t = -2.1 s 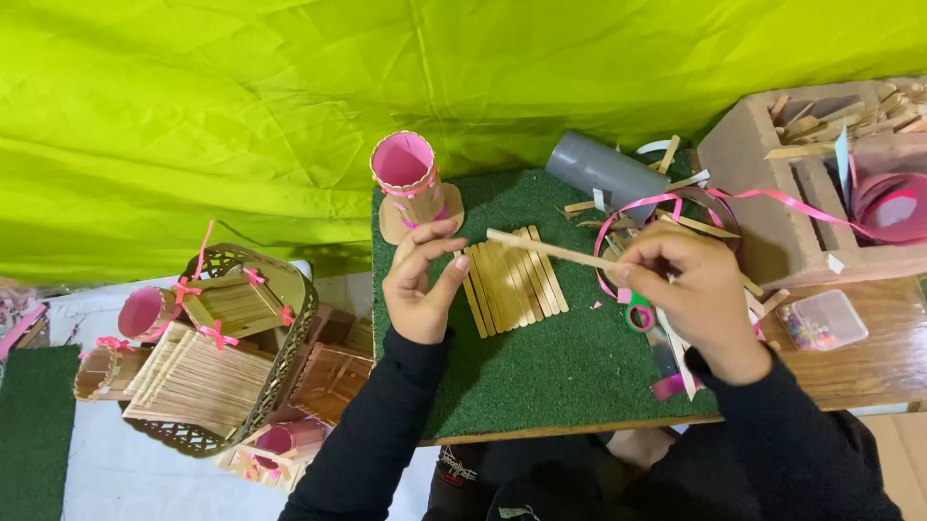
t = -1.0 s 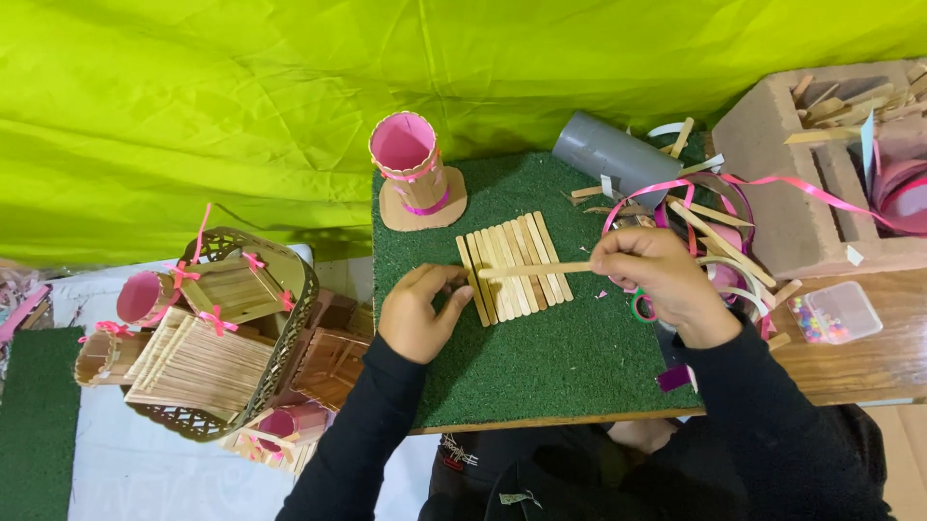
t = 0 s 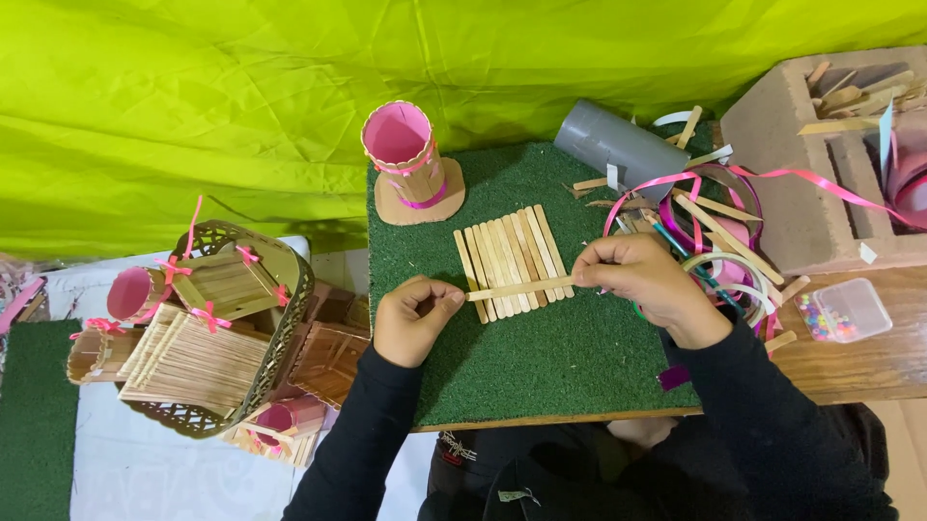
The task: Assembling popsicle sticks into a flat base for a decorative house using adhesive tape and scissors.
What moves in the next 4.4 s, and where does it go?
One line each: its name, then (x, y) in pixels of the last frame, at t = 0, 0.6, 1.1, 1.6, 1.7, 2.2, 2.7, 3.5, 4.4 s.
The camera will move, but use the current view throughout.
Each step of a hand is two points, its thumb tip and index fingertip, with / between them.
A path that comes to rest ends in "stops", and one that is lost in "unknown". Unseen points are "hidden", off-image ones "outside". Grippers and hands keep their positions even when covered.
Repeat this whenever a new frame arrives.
left hand: (456, 300)/(458, 300) (457, 301)/(458, 301) (461, 309)/(464, 313) stops

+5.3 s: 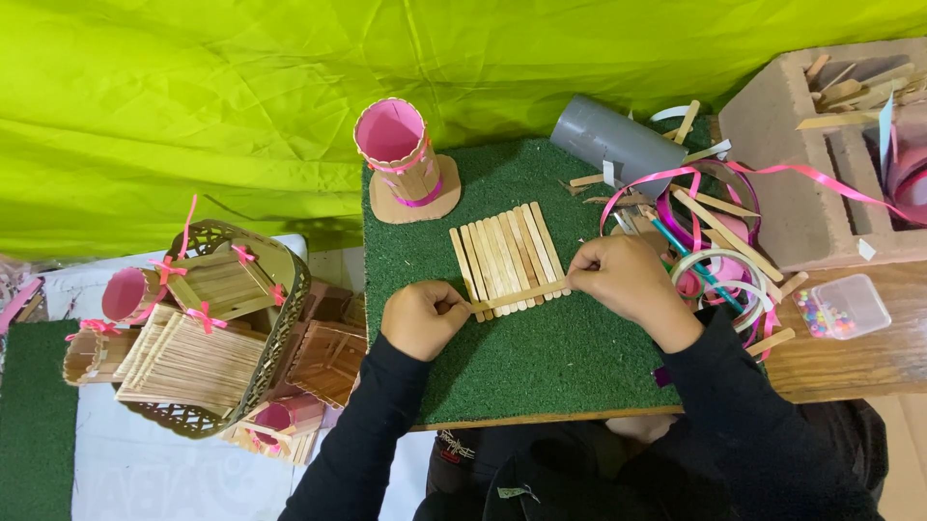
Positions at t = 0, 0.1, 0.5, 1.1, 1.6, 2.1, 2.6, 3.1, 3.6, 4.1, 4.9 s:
left hand: (457, 310)/(460, 314) (458, 312)/(461, 316) (458, 314)/(461, 318) (460, 318)/(462, 322) (460, 318)/(462, 323) (459, 318)/(461, 323) (459, 318)/(461, 324) (461, 319)/(460, 324) (466, 321)/(457, 323) (466, 314)/(462, 312) (467, 282)/(465, 246)
right hand: (568, 284)/(575, 286) (569, 285)/(576, 287) (569, 285)/(576, 288) (566, 286)/(579, 290) (565, 287)/(579, 290) (565, 286)/(577, 291) (573, 285)/(577, 288) (574, 286)/(575, 288) (575, 287)/(578, 290) (574, 281)/(574, 285) (553, 248)/(530, 227)

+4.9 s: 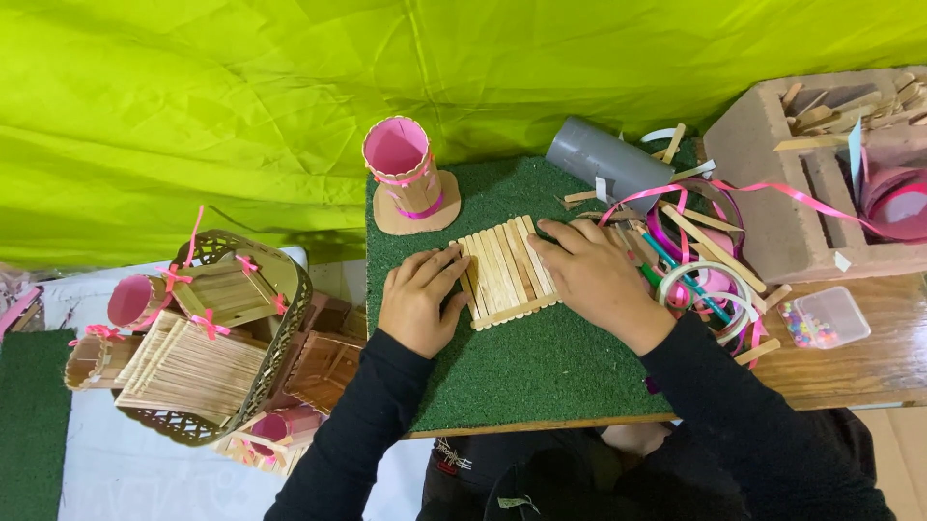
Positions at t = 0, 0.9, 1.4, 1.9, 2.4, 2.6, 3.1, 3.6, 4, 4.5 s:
left hand: (468, 292)/(467, 257) (476, 292)/(473, 258) (477, 336)/(470, 314) (466, 320)/(470, 317) (493, 346)/(492, 318) (496, 347)/(488, 328) (489, 340)/(487, 318) (468, 310)/(460, 278) stops
right hand: (551, 260)/(529, 240) (530, 274)/(515, 250) (562, 301)/(560, 297) (565, 298)/(566, 302) (562, 317)/(544, 312) (561, 318)/(540, 312) (560, 323)/(537, 313) (512, 305)/(491, 278) (494, 313)/(476, 287) (493, 317)/(475, 289)

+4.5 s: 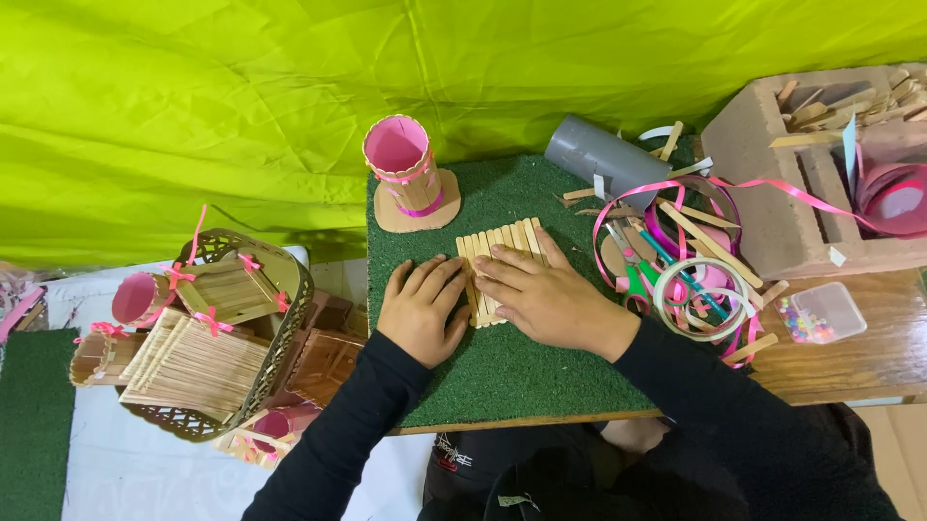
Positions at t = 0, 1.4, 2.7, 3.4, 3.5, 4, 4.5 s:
wooden popsicle stick: hidden hidden (661, 216) (601, 218) (541, 238) (536, 251) (538, 252)
left hand: (470, 305)/(469, 272) (456, 296)/(456, 269) (459, 284)/(459, 255) (479, 236)/(486, 216) (478, 237)/(489, 222) (497, 249)/(506, 240) (500, 253)/(502, 242)
right hand: (497, 311)/(479, 284) (696, 252)/(702, 245) (699, 234)/(702, 235) (618, 234)/(614, 225) (553, 253)/(547, 236) (539, 258)/(532, 249) (544, 251)/(539, 241)

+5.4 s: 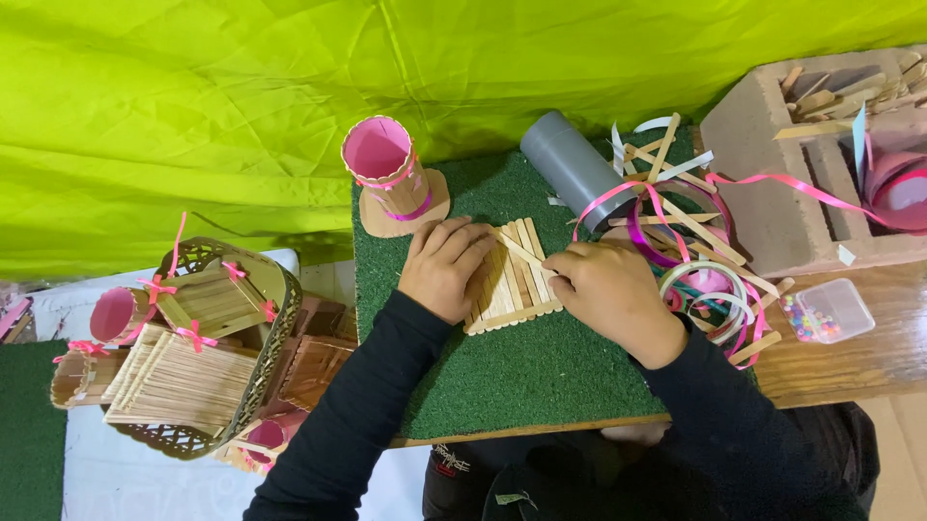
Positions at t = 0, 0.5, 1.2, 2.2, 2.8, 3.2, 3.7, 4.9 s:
left hand: (486, 259)/(495, 239) (482, 250)/(486, 233) (486, 254)/(492, 234) (487, 252)/(490, 235) (487, 252)/(492, 235) (486, 254)/(491, 234) (488, 256)/(489, 235) (453, 251)/(460, 233)
right hand: (558, 280)/(551, 268) (562, 280)/(550, 268) (563, 274)/(557, 271) (567, 268)/(559, 264) (575, 266)/(565, 264) (572, 267)/(564, 263) (572, 263)/(562, 259) (710, 232)/(709, 221)

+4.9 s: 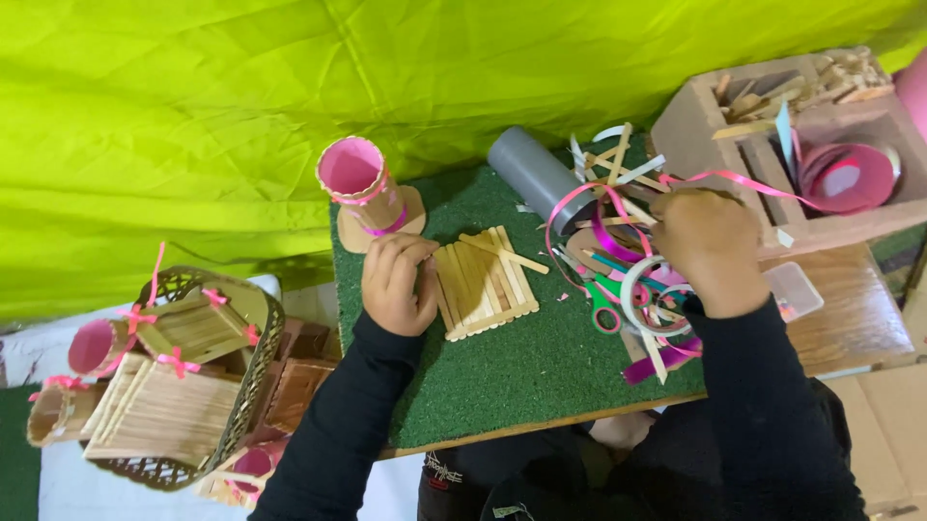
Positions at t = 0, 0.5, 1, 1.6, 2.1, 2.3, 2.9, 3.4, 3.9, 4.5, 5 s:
wooden popsicle stick: (643, 219) (517, 283) (423, 295) (434, 286) stops
left hand: (428, 263)/(432, 246) (464, 284)/(465, 270) (424, 291)/(419, 269) (428, 273)/(437, 265) (433, 279)/(437, 266) (431, 277)/(435, 264) (430, 279)/(434, 265) (430, 280)/(436, 266) (432, 280)/(437, 267) (436, 279)/(436, 262) (422, 323)/(413, 308)
right hand: (667, 231)/(666, 222) (531, 291)/(523, 257) (514, 269)/(507, 263) (509, 259)/(503, 260) (509, 264)/(499, 266) (507, 267)/(499, 267) (506, 263)/(493, 262) (506, 267)/(493, 266) (505, 262)/(495, 259) (499, 259)/(494, 260) (500, 254)/(502, 258)

